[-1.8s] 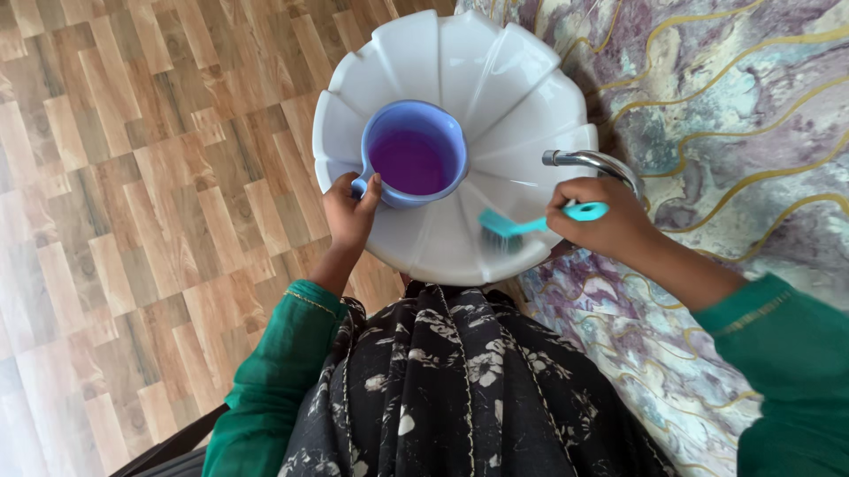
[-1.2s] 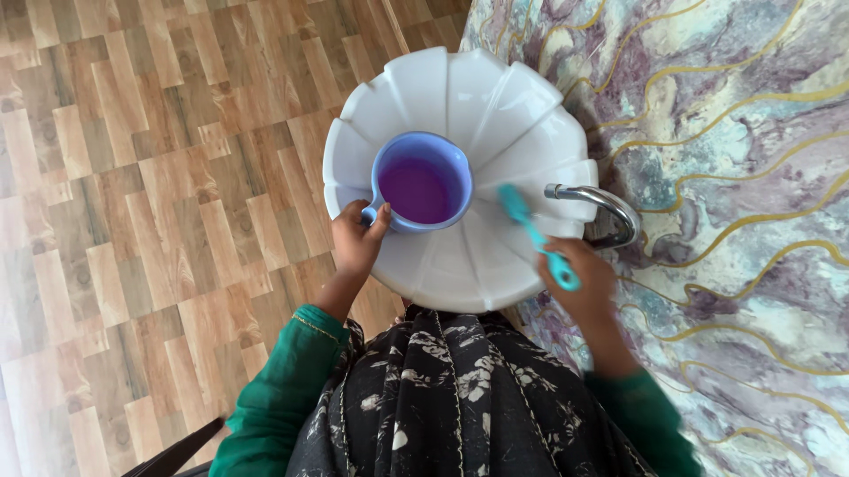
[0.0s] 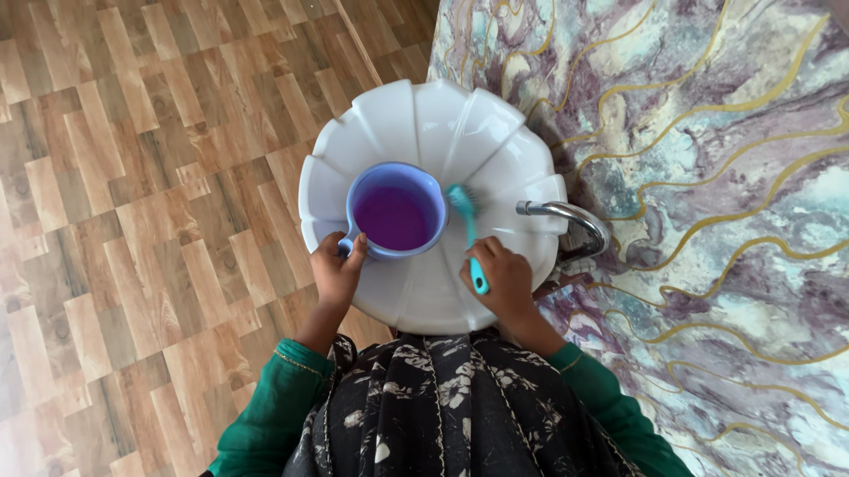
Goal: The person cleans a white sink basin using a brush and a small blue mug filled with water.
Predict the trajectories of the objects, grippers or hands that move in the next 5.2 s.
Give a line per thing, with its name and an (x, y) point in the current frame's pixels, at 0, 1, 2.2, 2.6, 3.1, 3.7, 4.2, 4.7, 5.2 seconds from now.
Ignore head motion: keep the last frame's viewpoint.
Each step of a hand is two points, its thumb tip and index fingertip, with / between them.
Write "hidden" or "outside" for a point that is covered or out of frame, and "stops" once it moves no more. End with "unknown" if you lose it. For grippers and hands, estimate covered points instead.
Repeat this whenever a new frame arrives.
turquoise scrub brush: (470, 236) (472, 230) (509, 178) (521, 162) (535, 135) (538, 152) (535, 150) (518, 168) (512, 127)
right hand: (465, 264)/(471, 258) (469, 253)/(476, 246) (532, 189)/(529, 174) (544, 175)/(539, 159) (550, 161)/(549, 143) (554, 170)/(553, 155) (554, 175)/(554, 158) (541, 178)/(537, 162) (529, 149)/(527, 131)

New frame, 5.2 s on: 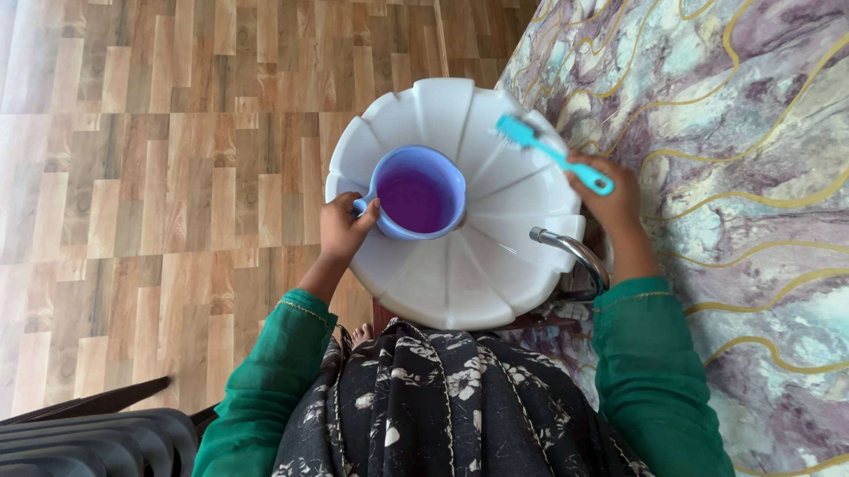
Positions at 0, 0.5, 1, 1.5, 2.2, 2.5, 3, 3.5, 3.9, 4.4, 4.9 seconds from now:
turquoise scrub brush: (553, 154) (535, 141) (504, 139) (479, 148) (473, 200) (483, 184) (471, 205) (479, 227) (504, 234) (500, 251) (518, 255)
right hand: (562, 179)/(566, 162) (542, 162)/(550, 145) (488, 174)/(503, 160) (471, 184)/(484, 168) (467, 228)/(479, 214) (469, 215)/(483, 201) (459, 235)/(475, 219) (467, 256)/(478, 244) (485, 261)/(494, 250) (481, 280)/(490, 269) (493, 281)/(503, 270)

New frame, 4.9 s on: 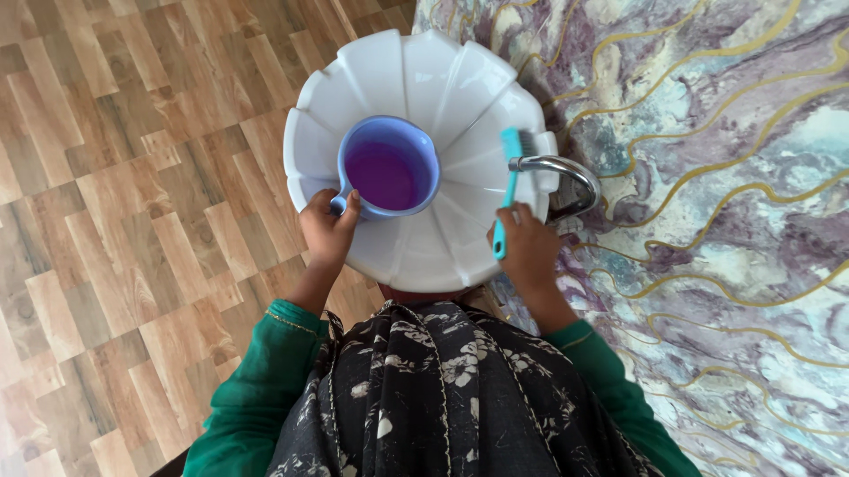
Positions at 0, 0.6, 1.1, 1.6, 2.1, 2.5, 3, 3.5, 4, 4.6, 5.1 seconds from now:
turquoise scrub brush: (509, 191) (526, 211) (536, 197) (510, 239) (573, 220) (572, 207) (564, 224) (566, 253) (565, 283) (594, 273) (581, 256)
right hand: (493, 225)/(500, 211) (516, 246)/(524, 228) (526, 229)/(536, 213) (503, 270)/(514, 250) (562, 247)/(580, 238) (562, 237)/(578, 227) (553, 259)/(569, 246) (565, 284)/(578, 272) (569, 314)/(579, 302) (606, 302)/(613, 284) (596, 270)/(597, 251)

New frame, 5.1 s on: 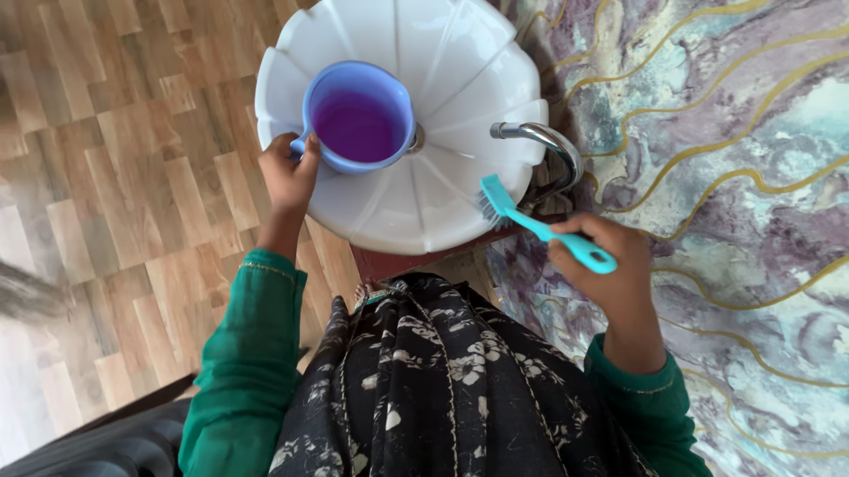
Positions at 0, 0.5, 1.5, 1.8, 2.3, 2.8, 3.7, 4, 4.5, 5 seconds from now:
turquoise scrub brush: (537, 228) (495, 195) (449, 176) (439, 192) (437, 191) (473, 177) (463, 180) (424, 164) (410, 167) (422, 153)
right hand: (550, 245)/(555, 225) (503, 210)/(507, 191) (453, 191)/(461, 176) (442, 203)/(451, 188) (446, 203)/(453, 191) (468, 201)/(479, 181) (448, 218)/(458, 201) (414, 190)/(424, 178) (400, 191)/(410, 176) (410, 184)/(420, 171)

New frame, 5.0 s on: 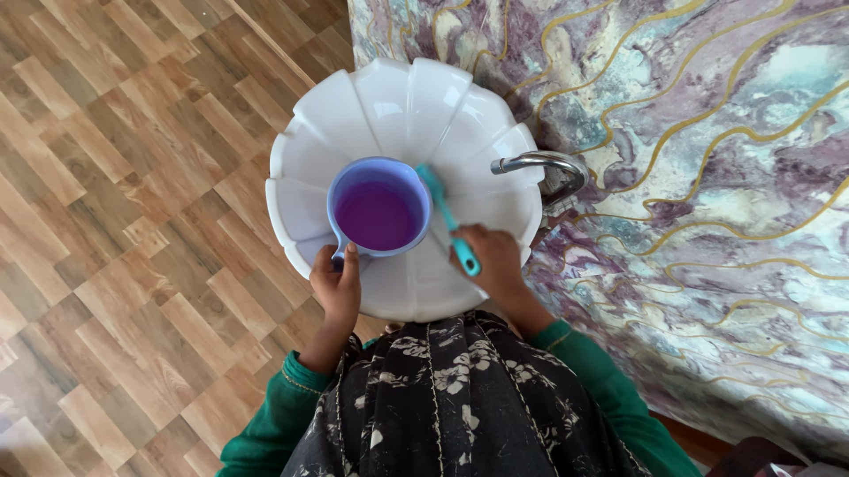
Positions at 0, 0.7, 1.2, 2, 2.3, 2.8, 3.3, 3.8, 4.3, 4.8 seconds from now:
blue plastic mug: (378, 207) (365, 213) (325, 218) (298, 235) (294, 242) (299, 252) (294, 255) (277, 190) (274, 127) (275, 130)
turquoise scrub brush: (448, 219) (465, 248) (458, 270) (407, 280) (416, 244) (410, 272) (417, 242) (396, 233) (362, 235) (329, 235)
left hand: (352, 245)/(348, 255) (335, 254)/(336, 259) (286, 268)/(298, 277) (253, 295)/(270, 300) (249, 302)/(268, 308) (258, 318)/(278, 323) (251, 319)/(273, 332) (210, 235)/(230, 251) (196, 143)/(213, 167) (193, 138)/(209, 162)
right hand: (450, 249)/(454, 235) (473, 270)/(478, 256) (469, 288)/(471, 273) (428, 290)/(426, 280) (421, 271)/(425, 258) (422, 289)/(422, 275) (424, 274)/(430, 259) (400, 264)/(409, 253) (364, 254)/(374, 242) (326, 250)/(334, 238)

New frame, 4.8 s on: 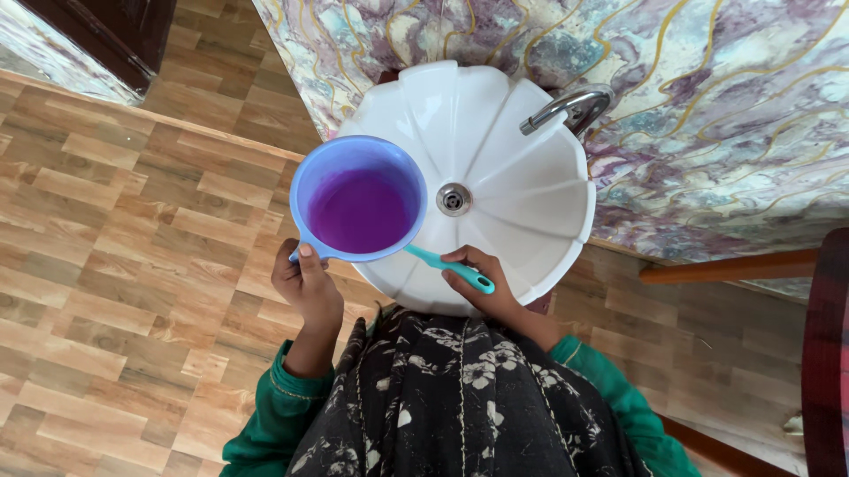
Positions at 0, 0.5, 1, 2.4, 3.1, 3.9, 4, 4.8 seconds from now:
blue plastic mug: (358, 199) (373, 233) (411, 249) (444, 165) (396, 118) (401, 133) stops
turquoise scrub brush: (438, 262) (496, 273) (512, 282) (495, 272) (455, 219) (399, 258) (415, 263) (436, 245)
left hand: (303, 244)/(316, 258) (316, 238)/(306, 250) (397, 232)/(377, 224) (433, 155)/(408, 150) (346, 118)/(342, 133) (348, 133)/(344, 142) (351, 133)/(347, 139) (348, 124)/(343, 142)
right hand: (445, 276)/(443, 262) (506, 283)/(508, 273) (512, 300)/(521, 288) (471, 297)/(490, 291) (440, 240)/(457, 235) (407, 283)/(415, 275) (421, 287)/(430, 283) (428, 269)/(441, 259)

